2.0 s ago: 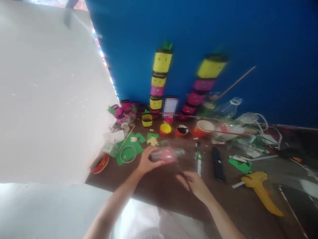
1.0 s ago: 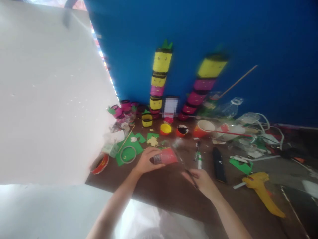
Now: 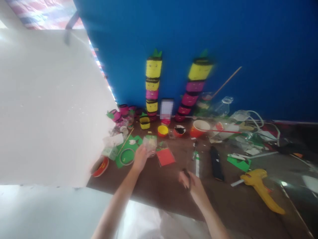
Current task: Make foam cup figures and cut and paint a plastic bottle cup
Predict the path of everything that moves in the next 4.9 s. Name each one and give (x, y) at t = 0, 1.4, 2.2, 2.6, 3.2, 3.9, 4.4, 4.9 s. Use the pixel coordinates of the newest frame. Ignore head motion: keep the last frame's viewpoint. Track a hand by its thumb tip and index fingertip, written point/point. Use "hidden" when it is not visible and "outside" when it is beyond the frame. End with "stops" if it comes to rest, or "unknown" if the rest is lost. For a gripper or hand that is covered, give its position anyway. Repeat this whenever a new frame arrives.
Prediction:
clear plastic bottle cup: (150, 145) (161, 151) (163, 155) (163, 154) (164, 155) (164, 156) stops
black-handled scissors: (186, 173) (171, 168) (171, 168) (171, 168) (175, 169) (179, 168) (183, 169) (187, 171)
left hand: (146, 147)/(150, 142) (161, 154)/(156, 143) (157, 155)/(160, 148) (156, 156)/(160, 147) (159, 157)/(160, 147) (163, 159)/(161, 147) (167, 165)/(165, 150) (166, 167)/(166, 150)
right hand: (179, 171)/(181, 179) (167, 169)/(169, 177) (166, 168)/(167, 176) (168, 169)/(170, 179) (170, 168)/(173, 176) (175, 168)/(178, 175) (178, 170)/(184, 178) (183, 172)/(191, 182)

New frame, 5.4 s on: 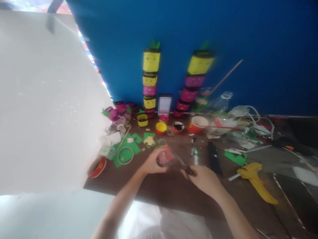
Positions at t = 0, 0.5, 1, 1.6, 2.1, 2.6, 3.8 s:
clear plastic bottle cup: (164, 159) (166, 164) (165, 167) (164, 172) (161, 173) (160, 166) (158, 151)
black-handled scissors: (186, 169) (188, 171) (189, 173) (186, 173) (184, 173) (184, 163) (171, 164)
left hand: (167, 169)/(167, 150) (168, 176)/(172, 159) (165, 181)/(173, 165) (161, 182)/(173, 169) (165, 166)/(171, 163) (154, 161)/(166, 156) (160, 155)/(155, 144)
right hand: (183, 170)/(191, 179) (185, 173)/(193, 180) (186, 174)/(194, 182) (184, 175)/(194, 182) (180, 176)/(192, 183) (177, 167)/(183, 174) (166, 164)/(170, 171)

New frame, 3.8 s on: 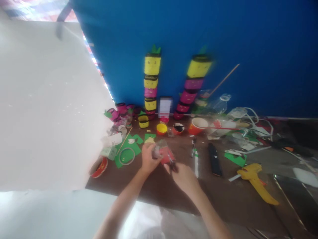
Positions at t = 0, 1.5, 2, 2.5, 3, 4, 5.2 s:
clear plastic bottle cup: (159, 151) (164, 154) (163, 154) (163, 154) (163, 155) (163, 155) (165, 159)
black-handled scissors: (172, 164) (173, 165) (174, 165) (176, 164) (177, 164) (181, 165) (187, 167)
left hand: (161, 156)/(155, 145) (158, 155)/(159, 147) (160, 155)/(158, 146) (165, 158)/(159, 146) (165, 158)/(159, 146) (168, 161)/(162, 147) (171, 171)/(169, 152)
right hand: (167, 164)/(171, 171) (168, 165)/(171, 173) (170, 165)/(174, 174) (172, 164)/(176, 171) (174, 166)/(177, 173) (178, 166)/(183, 174) (184, 169)/(189, 176)

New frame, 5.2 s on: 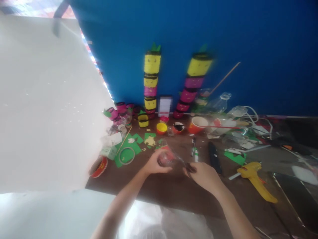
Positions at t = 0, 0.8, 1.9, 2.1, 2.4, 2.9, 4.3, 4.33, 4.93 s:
clear plastic bottle cup: (165, 159) (165, 162) (155, 144) (153, 144) (156, 144) (157, 144) (158, 144) (159, 145) (188, 137)
black-handled scissors: (187, 166) (187, 167) (189, 167) (189, 167) (185, 167) (188, 166) (196, 175) (197, 175) (214, 185)
left hand: (171, 170)/(169, 151) (169, 172)/(172, 158) (152, 145)/(155, 138) (154, 146)/(152, 138) (157, 147)/(152, 138) (161, 150)/(151, 139) (157, 146)/(154, 139) (160, 147)/(156, 139) (192, 147)/(191, 128)
right hand: (184, 168)/(189, 175) (185, 169)/(191, 176) (183, 167)/(188, 176) (182, 168)/(187, 177) (180, 168)/(184, 175) (182, 166)/(184, 173) (188, 173)/(191, 181) (190, 173)/(192, 181) (206, 182)/(206, 189)

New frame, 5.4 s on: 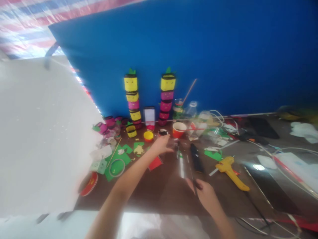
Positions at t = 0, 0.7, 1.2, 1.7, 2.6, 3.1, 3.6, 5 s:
clear plastic bottle cup: (169, 142) (155, 124) (154, 123) (155, 124) (156, 126) (157, 126) (157, 127) (158, 131)
black-handled scissors: (195, 183) (191, 179) (194, 167) (188, 124) (180, 122) (180, 126) (181, 123) (183, 126)
left hand: (174, 152)/(172, 137) (148, 126)/(154, 126) (151, 128)/(151, 126) (152, 131)/(152, 127) (154, 135)/(150, 128) (151, 135)/(152, 126) (149, 135)/(155, 126) (150, 134)/(159, 131)
right hand: (187, 181)/(192, 189) (183, 178)/(188, 186) (185, 166)/(192, 172) (183, 123)/(202, 127) (173, 131)/(195, 129) (174, 132)/(196, 130) (174, 130)/(197, 129) (178, 130)/(197, 133)

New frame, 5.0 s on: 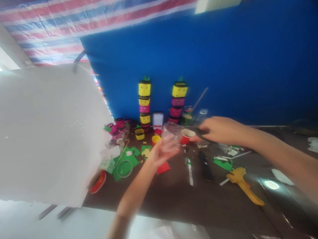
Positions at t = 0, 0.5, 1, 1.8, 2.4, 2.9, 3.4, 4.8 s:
clear plastic bottle cup: (171, 135) (168, 133) (165, 133) (164, 136) (164, 138) (164, 140) (163, 140) (156, 145)
black-handled scissors: (197, 131) (195, 137) (189, 140) (186, 140) (185, 143) (187, 142) (185, 144) hidden
left hand: (163, 137)/(171, 135) (162, 135)/(165, 130) (168, 140)/(156, 130) unknown
right hand: (192, 135)/(211, 139) (188, 142)/(207, 145) (180, 146)/(201, 148) (178, 145)/(200, 149) (178, 148)/(195, 151) (179, 150)/(198, 149) (177, 147)/(194, 153) unknown

